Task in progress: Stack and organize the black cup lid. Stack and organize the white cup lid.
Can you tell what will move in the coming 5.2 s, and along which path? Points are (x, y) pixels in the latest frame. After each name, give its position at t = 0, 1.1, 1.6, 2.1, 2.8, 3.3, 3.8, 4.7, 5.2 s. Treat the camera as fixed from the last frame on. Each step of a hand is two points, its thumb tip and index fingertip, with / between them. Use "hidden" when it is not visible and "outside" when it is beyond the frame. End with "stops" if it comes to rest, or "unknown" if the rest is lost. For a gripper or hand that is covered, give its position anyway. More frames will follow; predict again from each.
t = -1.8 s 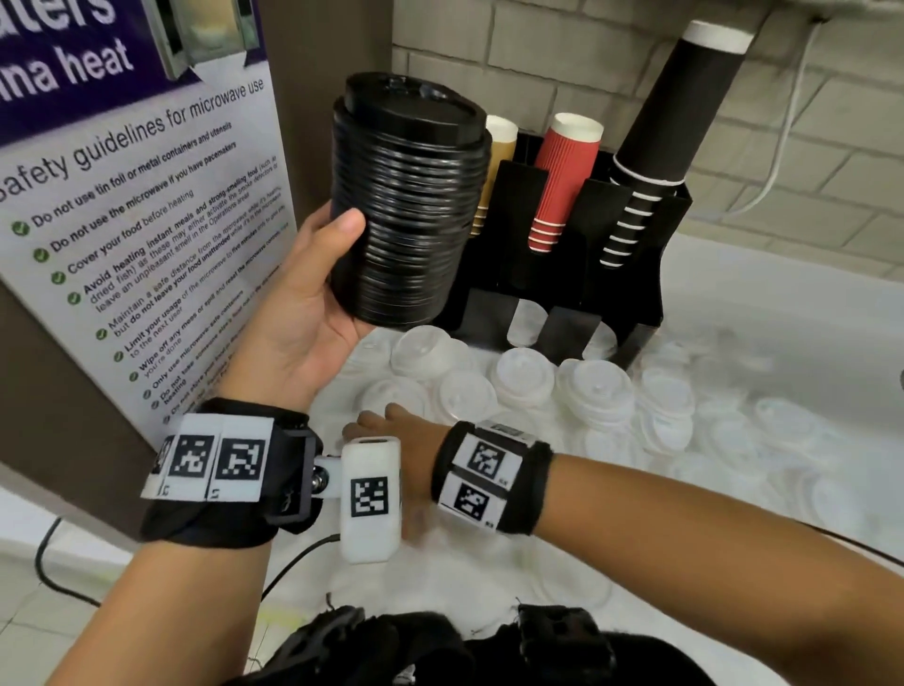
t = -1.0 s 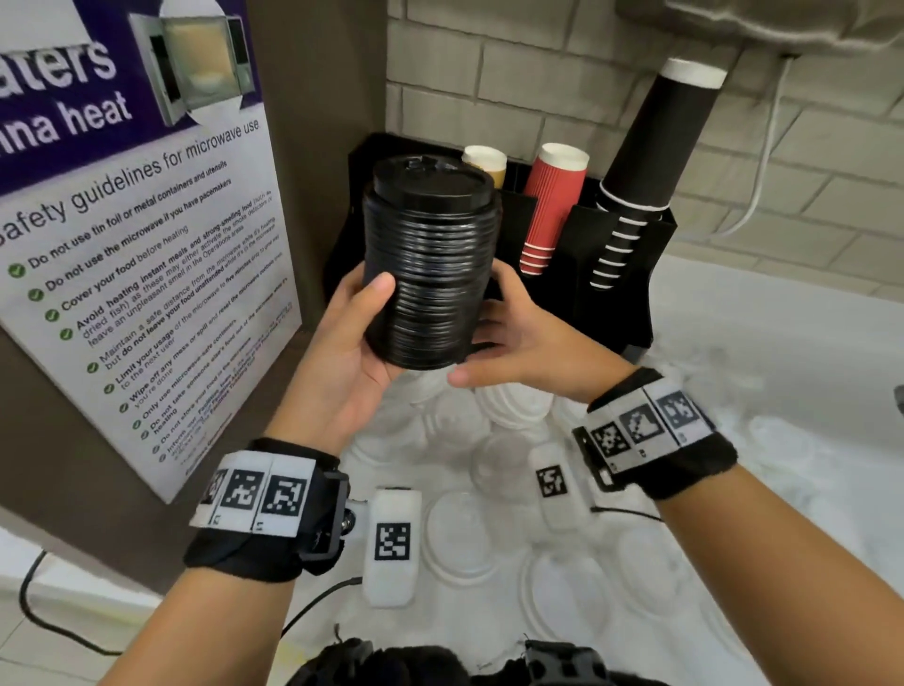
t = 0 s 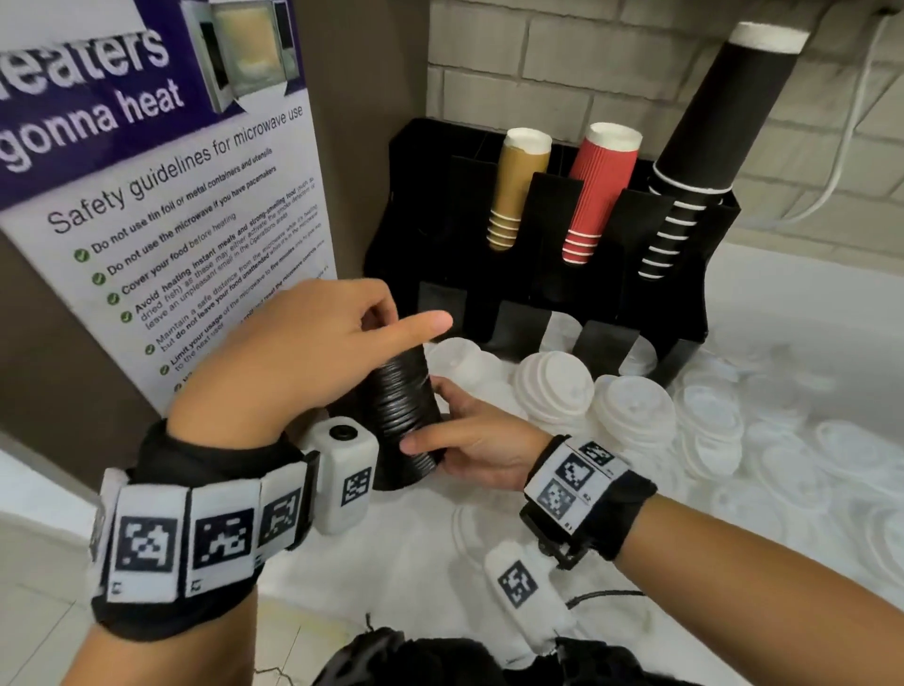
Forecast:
stack of black cup lids: (395, 413) (347, 442) (321, 422) stops
stack of white cup lids: (559, 334) (559, 334) (559, 334) (569, 310) (579, 284) (548, 329) (557, 361) (499, 329) (514, 327)
white cup lid: (477, 528) (477, 528) (477, 528) (477, 528) (477, 528) (477, 528) (477, 528) (501, 553) (566, 380)
left hand: (453, 311)/(407, 339) (413, 367)/(368, 366) (559, 364)/(554, 337) (528, 368)/(533, 362) (524, 362)/(531, 347) (554, 353)/(521, 285) (561, 372)/(543, 312) (499, 307)/(474, 252) (501, 297)/(492, 244)
right hand: (400, 452)/(393, 385) (361, 478)/(367, 418) (534, 257)/(536, 250) unknown

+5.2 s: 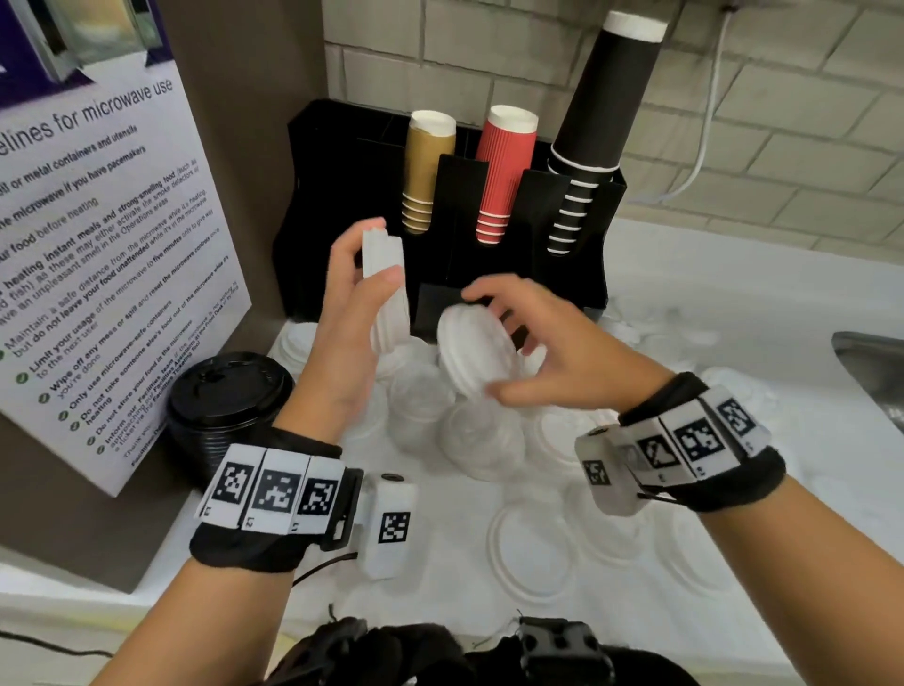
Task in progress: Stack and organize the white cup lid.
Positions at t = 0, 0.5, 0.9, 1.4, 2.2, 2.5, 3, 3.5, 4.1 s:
stack of white cup lids: (384, 290) (457, 316) (412, 312) (421, 330) (430, 349) (416, 351) (378, 336) (354, 332) (389, 335)
white cup lid: (476, 351) (460, 322) hidden hidden hidden hidden hidden hidden hidden
white cup lid: (533, 549) (533, 549) (533, 549) (519, 556) (447, 345) (437, 344) hidden hidden hidden
white cup lid: (482, 434) (482, 434) (482, 434) (482, 434) (482, 434) (482, 434) (464, 436) (473, 440) (478, 382)
left hand: (401, 274)/(393, 223) (436, 286)/(441, 254) (408, 287)/(380, 250) (411, 306)/(401, 268) (423, 318)/(434, 291) (427, 315)/(426, 287) (404, 310)/(395, 274) (384, 305)/(378, 272) (401, 316)/(401, 284)
right hand: (482, 389)/(462, 299) (451, 360)/(449, 267) (474, 495)/(445, 430) (560, 580)/(460, 524) (448, 372)/(439, 297) (425, 377)/(425, 296) (462, 470)/(460, 409) (479, 475)/(478, 405) (477, 410)/(468, 346)

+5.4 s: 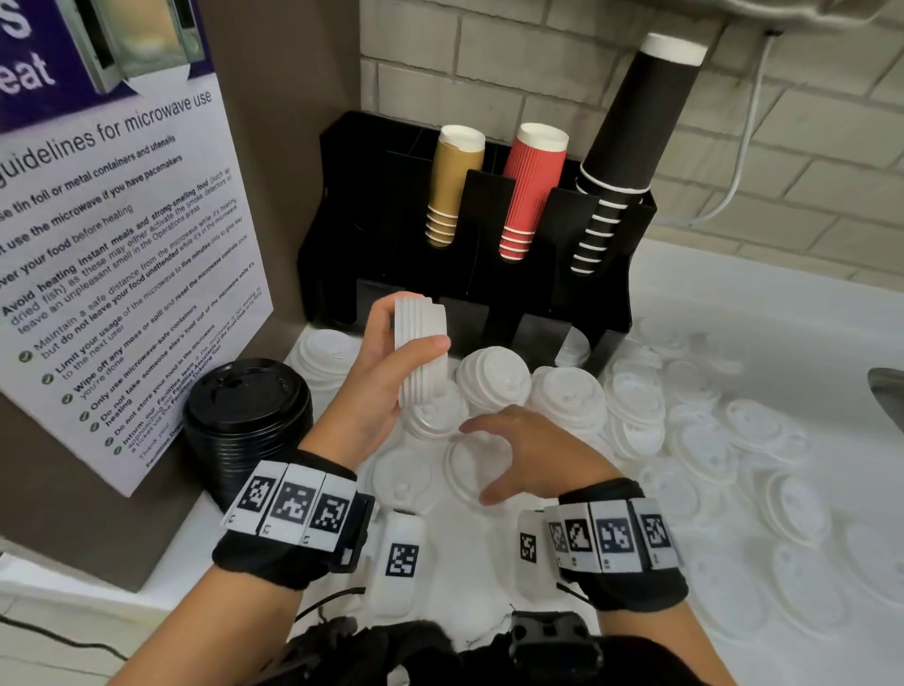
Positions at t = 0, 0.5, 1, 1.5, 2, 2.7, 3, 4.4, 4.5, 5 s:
stack of white cup lids: (420, 351) (425, 363) (452, 379) (396, 326) (337, 278) (356, 284) (416, 308) (295, 261) (293, 263) (297, 271)
white cup lid: (477, 465) (499, 408) (478, 381) hidden hidden hidden hidden hidden hidden hidden
white cup lid: hidden hidden hidden hidden (353, 416) (426, 314) (449, 306) hidden hidden hidden
white cup lid: (328, 354) (328, 354) (328, 354) (328, 354) hidden hidden hidden hidden (310, 356) (307, 370)
left hand: (438, 346)/(428, 301) (439, 348)/(437, 311) (463, 362)/(466, 328) (412, 309)/(399, 272) (346, 246)/(343, 223) (370, 259)/(362, 231) (427, 292)/(418, 249) (305, 233)/(289, 201) (304, 234)/(288, 202) (309, 246)/(291, 209)
right hand: (479, 503)/(456, 427) (497, 437)/(495, 357) (478, 418)/(482, 338) (497, 318)/(495, 279) (364, 444)/(346, 377) (423, 319)/(429, 270) (452, 311)/(445, 255) (303, 393)/(297, 334) (309, 392)/(303, 333) (310, 400)/(283, 357)

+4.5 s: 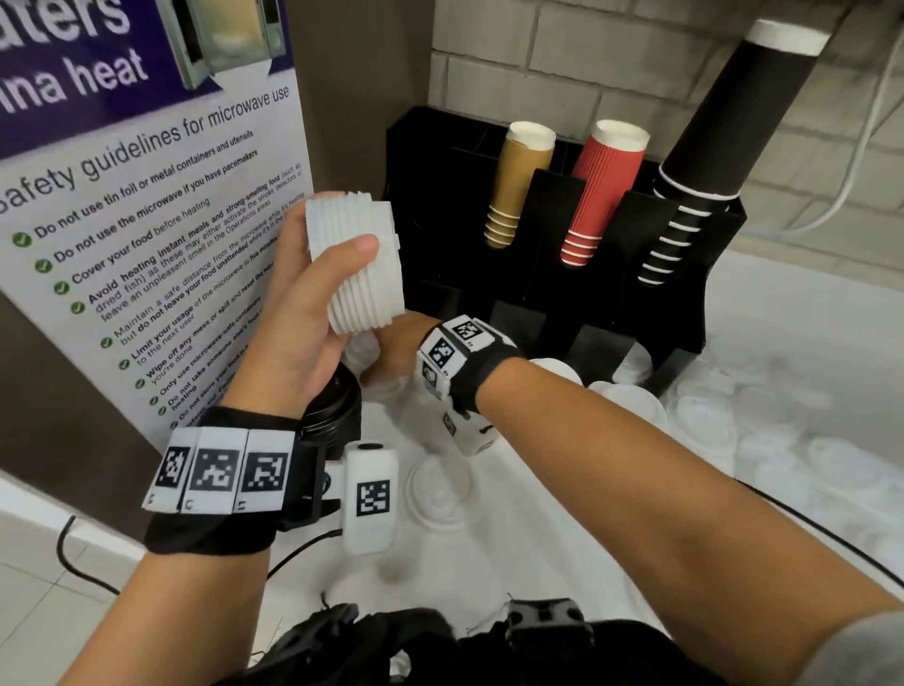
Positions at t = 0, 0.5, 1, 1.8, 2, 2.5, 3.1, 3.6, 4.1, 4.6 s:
stack of white cup lids: (356, 262) (359, 271) (387, 272) (464, 299) (415, 268) (396, 279) (395, 277) (396, 283) (474, 327) (461, 330)
white cup lid: (362, 351) (357, 365) (465, 292) (518, 294) hidden hidden hidden hidden hidden hidden
white cup lid: hidden hidden (456, 368) (456, 368) (456, 368) (420, 364) (422, 366) (480, 345) (519, 328) hidden
left hand: (370, 234)/(354, 199) (374, 246)/(358, 207) (406, 250)/(384, 211) (482, 288)/(461, 234) (432, 256)/(402, 213) (414, 264)/(389, 219) (409, 263)/(386, 216) (412, 269)/(387, 225) (485, 321)/(464, 269) (479, 331)/(458, 273)
right hand: (359, 387)/(356, 327) (358, 395)/(336, 350) (451, 306)/(466, 247) (494, 317)/(496, 232) (467, 298)/(463, 267) (418, 390)/(422, 332) (430, 399)/(458, 363) (471, 371)/(476, 311) (510, 352)/(523, 276) (491, 357)/(498, 274)

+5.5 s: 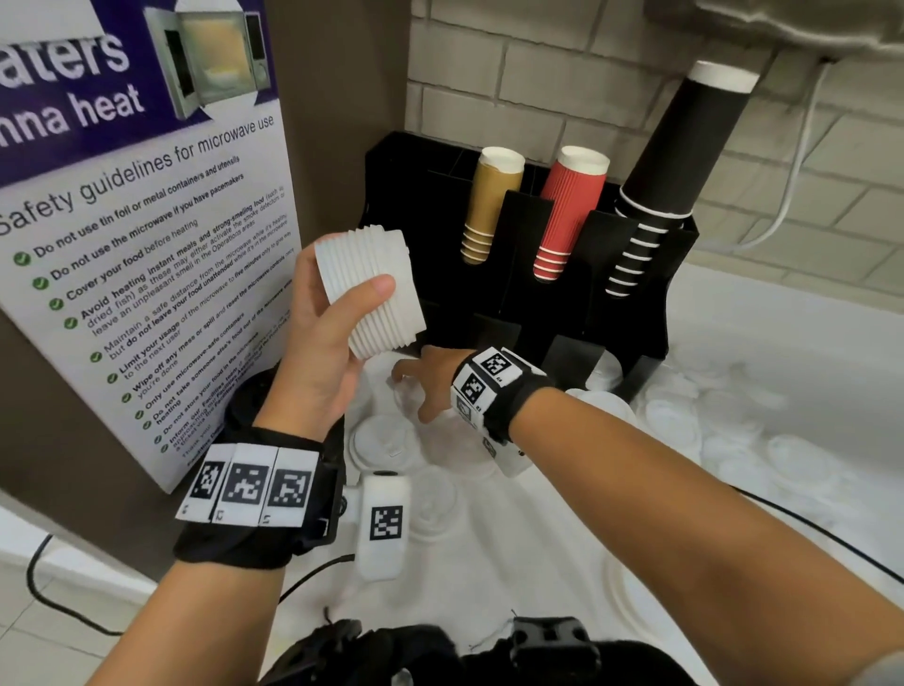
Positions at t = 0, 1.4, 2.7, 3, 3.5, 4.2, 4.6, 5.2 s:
stack of white cup lids: (370, 291) (388, 314) (468, 364) (461, 359) (455, 359) (459, 344) (438, 316) (454, 327)
white cup lid: hidden (511, 403) (503, 359) (490, 354) hidden hidden hidden hidden
white cup lid: hidden hidden hidden hidden (518, 407) hidden hidden (533, 395)
left hand: (390, 283)/(357, 237) (406, 311)/(379, 252) (475, 356)/(465, 310) (466, 349)/(460, 310) (422, 333)/(454, 328) (417, 319)/(456, 308) (387, 293)/(438, 281) (410, 308)/(455, 310)
right hand: (421, 416)/(395, 372) (517, 446)/(506, 367) (505, 371)/(505, 305) (492, 368)/(491, 295) (517, 325)/(517, 315) (495, 428)/(487, 357) (463, 411)/(466, 331) (529, 421)/(524, 361)

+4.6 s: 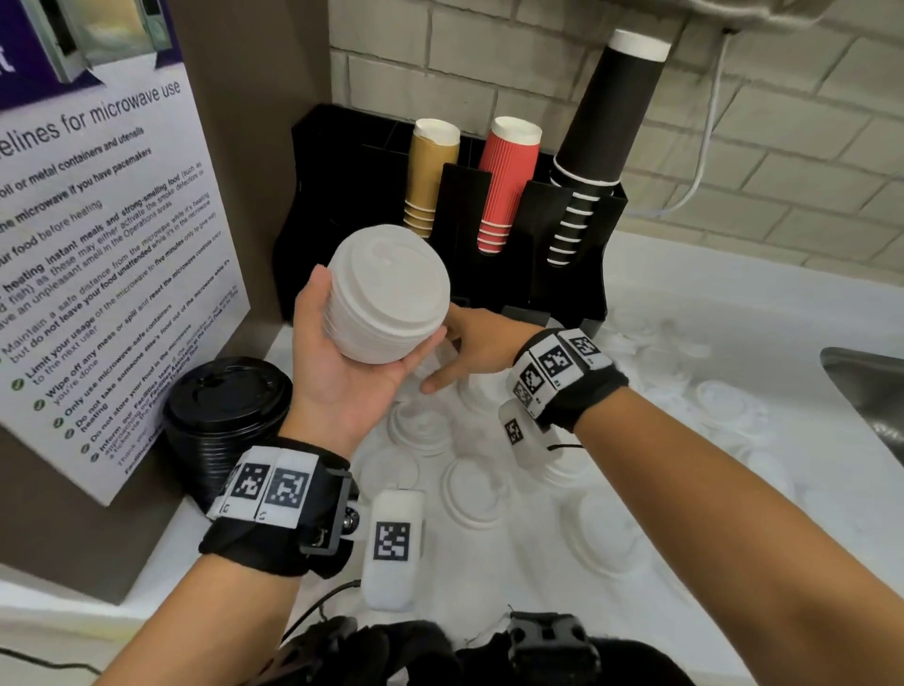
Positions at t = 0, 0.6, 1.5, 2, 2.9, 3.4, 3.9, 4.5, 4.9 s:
stack of white cup lids: (386, 293) (403, 304) (496, 372) (473, 352) (445, 343) (495, 366) (508, 366) (447, 335) (461, 339)
white cup lid: hidden (486, 366) (513, 348) (485, 329) hidden hidden hidden hidden hidden
white cup lid: hidden hidden hidden (535, 392) (559, 349) (535, 327) (524, 338) hidden hidden
white cup lid: hidden hidden hidden hidden (572, 442) (572, 442) (572, 442) (558, 440) (552, 429)
left hand: (330, 272)/(382, 258) (355, 287)/(402, 287) (456, 325)/(486, 339) (441, 313)/(460, 311) (417, 312)/(429, 303) (494, 369)/(483, 311) (500, 369)/(492, 318) (435, 323)/(429, 292) (445, 321)/(441, 296)
right hand: (419, 388)/(415, 308) (484, 391)/(475, 334) (500, 364)/(503, 328) (550, 321)/(545, 308) (552, 384)/(554, 306) (525, 345)/(527, 304) (513, 369)/(513, 320) (557, 464)/(554, 408) (560, 458)/(537, 390)

